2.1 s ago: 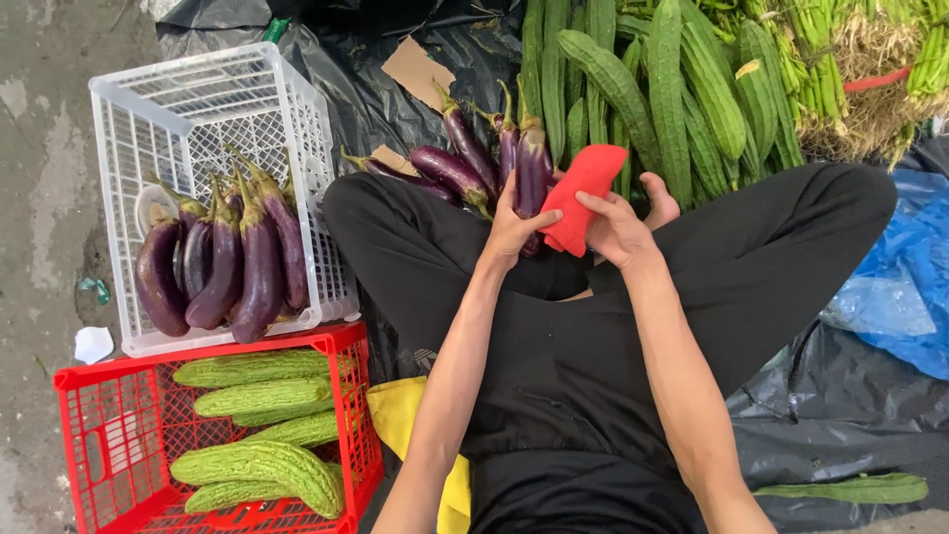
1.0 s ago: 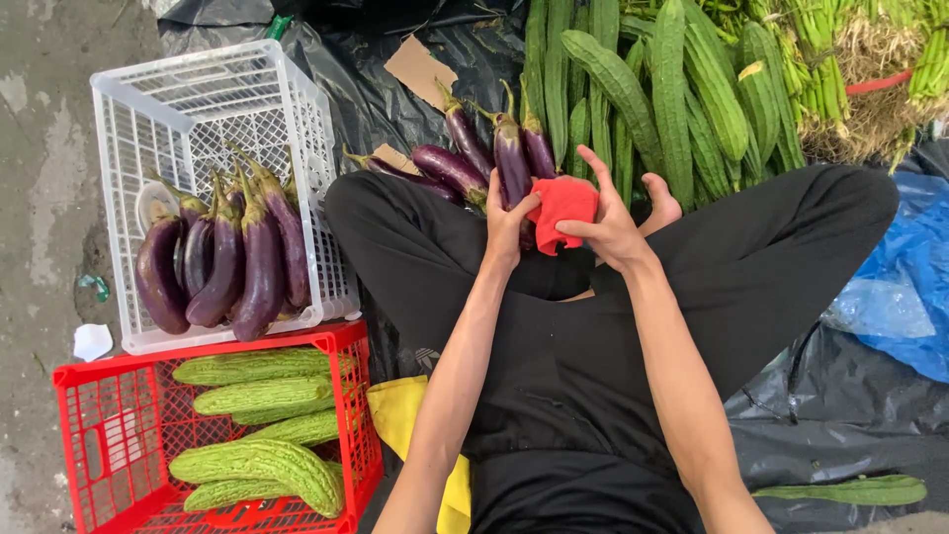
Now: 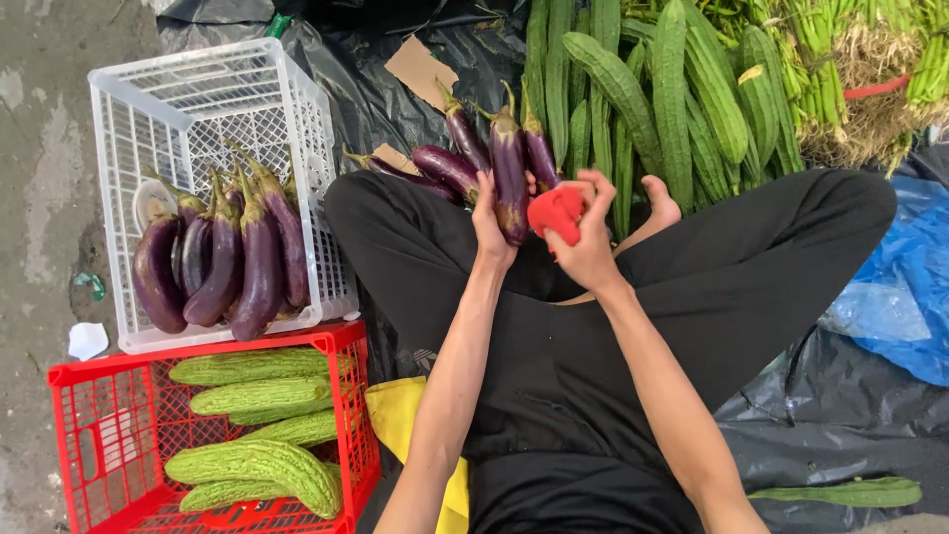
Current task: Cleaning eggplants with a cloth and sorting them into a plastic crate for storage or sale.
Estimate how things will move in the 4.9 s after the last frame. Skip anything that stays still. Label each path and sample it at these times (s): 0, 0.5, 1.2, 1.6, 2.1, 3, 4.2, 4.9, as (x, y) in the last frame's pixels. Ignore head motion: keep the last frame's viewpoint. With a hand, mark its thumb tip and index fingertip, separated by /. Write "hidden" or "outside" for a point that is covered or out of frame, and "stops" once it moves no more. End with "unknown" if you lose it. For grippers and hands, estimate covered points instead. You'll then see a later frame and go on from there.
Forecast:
red cloth: (556, 214) (543, 221) (510, 239) (512, 153) (500, 223) (540, 193) (533, 199) (537, 206)
left hand: (478, 174)/(515, 160) (489, 168)/(504, 142) (489, 178)/(508, 159) (502, 175)/(524, 187) (486, 162)/(514, 155) (497, 175)/(523, 168) (499, 162)/(512, 144) (480, 158)/(512, 150)
right hand: (549, 229)/(584, 168) (528, 225)/(517, 206) (488, 227)/(511, 229) (493, 136)/(519, 147) (481, 210)/(502, 214) (543, 170)/(548, 175) (521, 187)/(529, 191) (522, 197)/(526, 184)

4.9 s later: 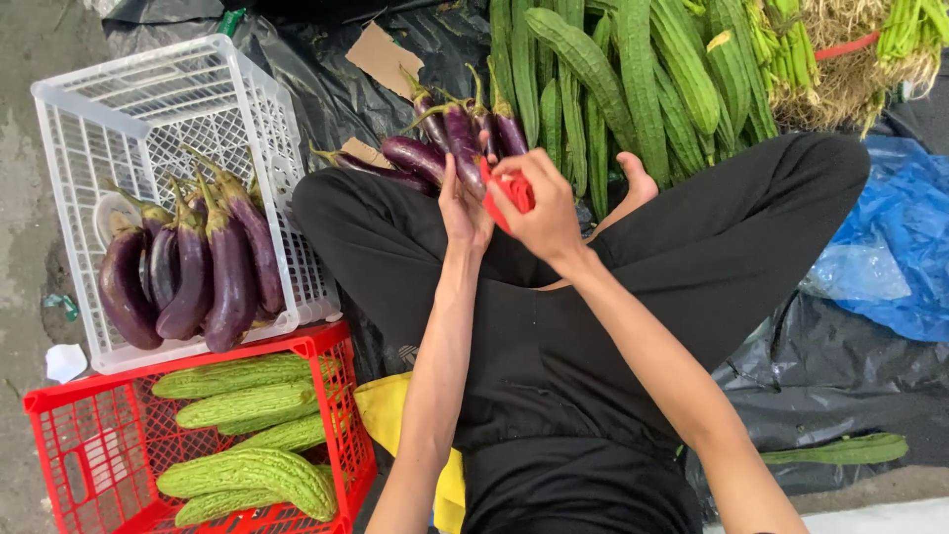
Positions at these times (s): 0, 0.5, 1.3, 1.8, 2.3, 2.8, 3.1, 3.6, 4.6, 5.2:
red cloth: (507, 196) (518, 120) (476, 219) (526, 105) (469, 233) (509, 110) (476, 197) (483, 235) (532, 182) (509, 209)
purple eggplant with long curved stem: (466, 154) (502, 175) (486, 157) (510, 180) (483, 165) (489, 179) (481, 156) (470, 165) (489, 169) (439, 177)
left hand: (448, 150)/(480, 139) (488, 167)/(497, 135) (468, 156)/(487, 125) (496, 177)/(517, 137) (467, 166)/(478, 127) (470, 170)/(491, 148) (448, 176)/(465, 206) (450, 167)/(477, 130) (502, 185)/(502, 160) (407, 183)/(457, 163)
right hand: (491, 187)/(494, 174) (498, 118)/(513, 106) (460, 218)/(478, 210) (499, 97)/(523, 105) (457, 238)/(466, 228) (486, 108)/(505, 118) (463, 195)/(480, 192) (466, 236)/(472, 224) (544, 158)/(537, 172) (518, 188)/(511, 203)

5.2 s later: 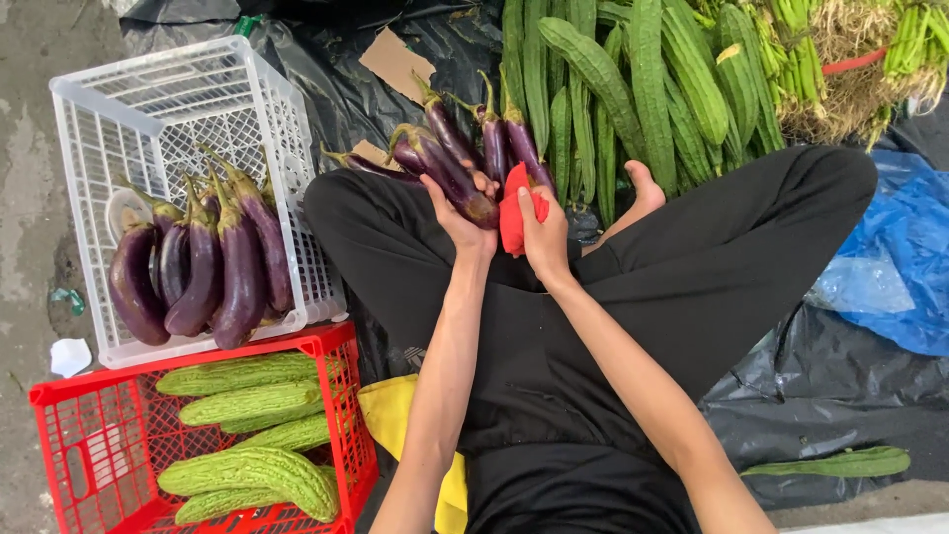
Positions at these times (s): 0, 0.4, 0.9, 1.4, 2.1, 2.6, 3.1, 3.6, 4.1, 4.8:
red cloth: (517, 209) (519, 212) (519, 211) (523, 193) (508, 203) (509, 204) (550, 147) (503, 227) (516, 220) (535, 200)
purple eggplant with long curved stem: (449, 175) (451, 177) (446, 176) (455, 175) (448, 166) (475, 154) (519, 176) (498, 158) (481, 163) (493, 168)
left hand: (418, 180)/(467, 162) (417, 179)/(472, 167) (412, 181)/(466, 169) (424, 175)/(477, 168) (425, 172)/(467, 157) (482, 165)/(465, 141) (499, 169)/(511, 141) (480, 166)/(491, 132) (459, 160)/(494, 146) (478, 157)/(497, 159)
right hand: (527, 188)/(520, 203) (518, 194)/(523, 213) (519, 192)/(528, 209) (520, 176)/(536, 193) (493, 204)/(516, 209) (496, 204)/(516, 206) (531, 143)/(551, 149) (494, 235)/(506, 226) (499, 217)/(509, 209) (519, 211)/(530, 186)

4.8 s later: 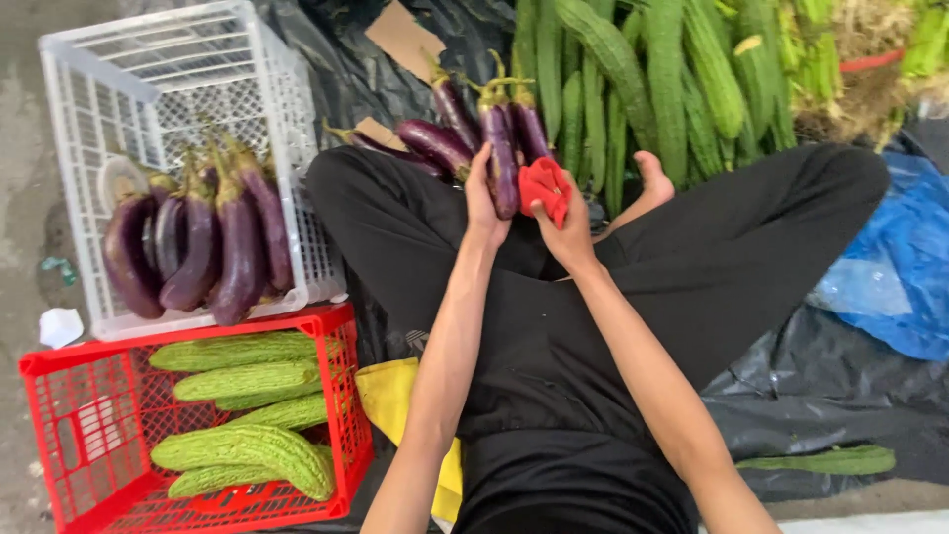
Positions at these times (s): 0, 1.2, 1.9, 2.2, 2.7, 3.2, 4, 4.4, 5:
red cloth: (543, 190) (515, 159) (508, 204) (520, 132) (472, 242) (506, 153) (506, 112) (487, 197) (514, 86)
purple eggplant with long curved stem: (500, 156) (512, 191) (514, 152) (507, 176) (472, 151) (513, 192) (506, 159) (487, 137) (505, 165)
left hand: (485, 144)/(504, 146) (496, 159)/(518, 145) (495, 151)/(497, 119) (483, 151)/(508, 160) (450, 145)/(469, 129) (504, 152)/(517, 158) (461, 136)/(492, 116) (443, 140)/(472, 110) (496, 138)/(500, 108)
right hand: (526, 200)/(538, 175) (513, 158)/(512, 146) (539, 206)/(515, 186) (539, 133)/(514, 113) (493, 243)/(468, 223) (531, 149)/(510, 137) (524, 117)/(500, 93) (504, 201)/(476, 185) (514, 102)/(488, 55)

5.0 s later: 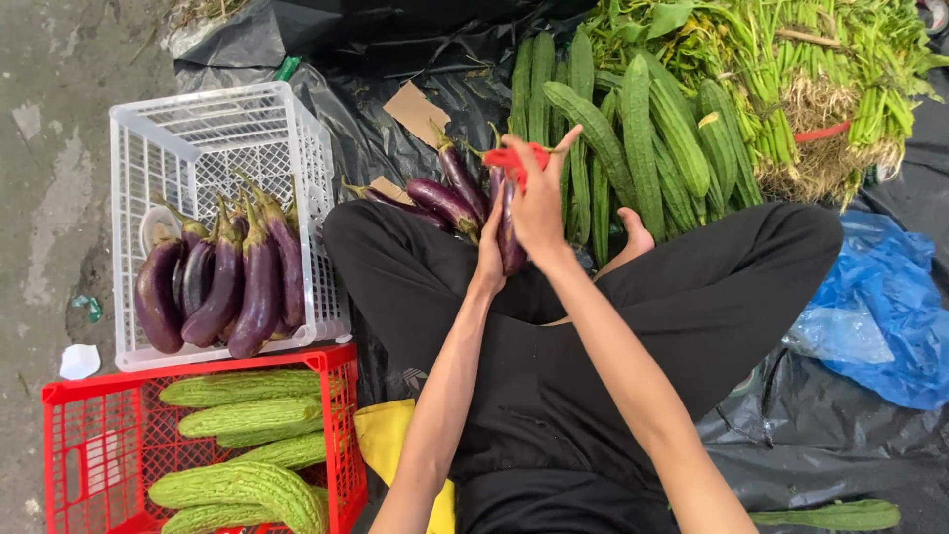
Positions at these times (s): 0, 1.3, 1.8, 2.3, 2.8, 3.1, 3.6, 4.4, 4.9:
red cloth: (517, 159) (503, 249) (486, 274) (517, 247) (528, 250) (532, 245) (532, 251) (535, 252) (548, 243)
purple eggplant with long curved stem: (509, 225) (480, 205) (478, 205) (466, 210) (468, 220) (470, 224) (474, 216) stops
left hand: (502, 201)/(505, 176) (471, 205)/(466, 184) (469, 206)/(457, 183) (468, 213)/(441, 190) (455, 204)/(467, 194) (454, 206)/(472, 204) (452, 206)/(481, 190) (430, 215)/(470, 187) (435, 212)/(487, 195)
right hand: (517, 172)/(496, 133) (521, 262)/(516, 220) (507, 287)/(502, 260) (521, 260)/(522, 224) (513, 251)/(526, 244) (524, 245)/(520, 253) (521, 248)/(529, 246) (530, 247)/(523, 267) (548, 233)/(538, 246)

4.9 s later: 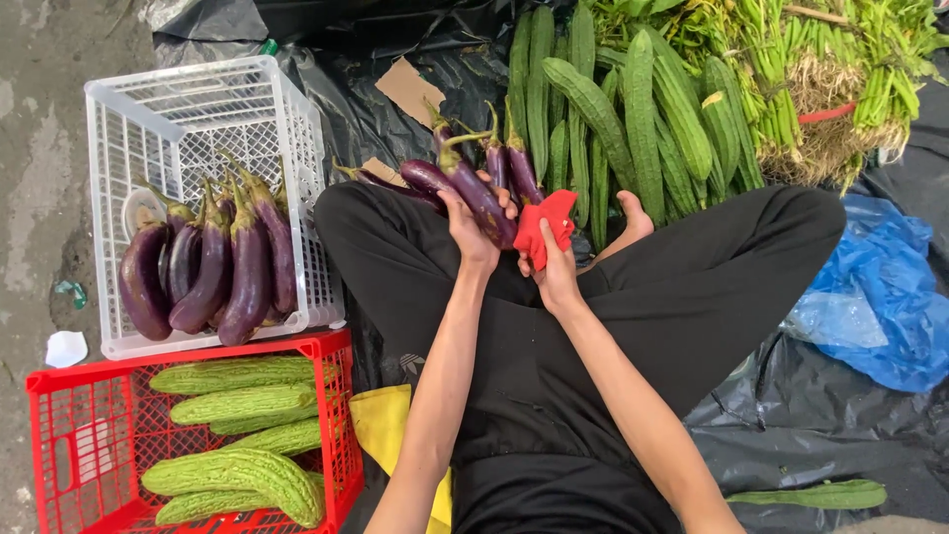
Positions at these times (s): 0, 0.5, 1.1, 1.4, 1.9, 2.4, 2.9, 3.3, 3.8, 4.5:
red cloth: (546, 225) (537, 232) (546, 226) (538, 227) (553, 223) (522, 251) (512, 175) (497, 228) (507, 247) (501, 256)
purple eggplant with long curved stem: (476, 196) (478, 201) (505, 196) (501, 198) (500, 205) (475, 207) (513, 226) (505, 200) (506, 205) (509, 197)
left hand: (431, 194)/(484, 177) (444, 190)/(482, 179) (502, 212)/(521, 179) (495, 207)/(514, 178) (472, 194)/(503, 178) (443, 187)/(474, 158) (513, 191)/(517, 179) (499, 211)/(503, 203) (516, 216)/(490, 187) (480, 180)/(495, 157)
right hand: (546, 216)/(536, 229) (526, 227)/(533, 220) (516, 235)/(525, 232) (516, 231)/(521, 240) (508, 237)/(536, 229) (509, 261)/(532, 231) (516, 176)/(507, 157) (510, 228)/(495, 215) (531, 262)/(506, 231) (519, 262)/(506, 233)

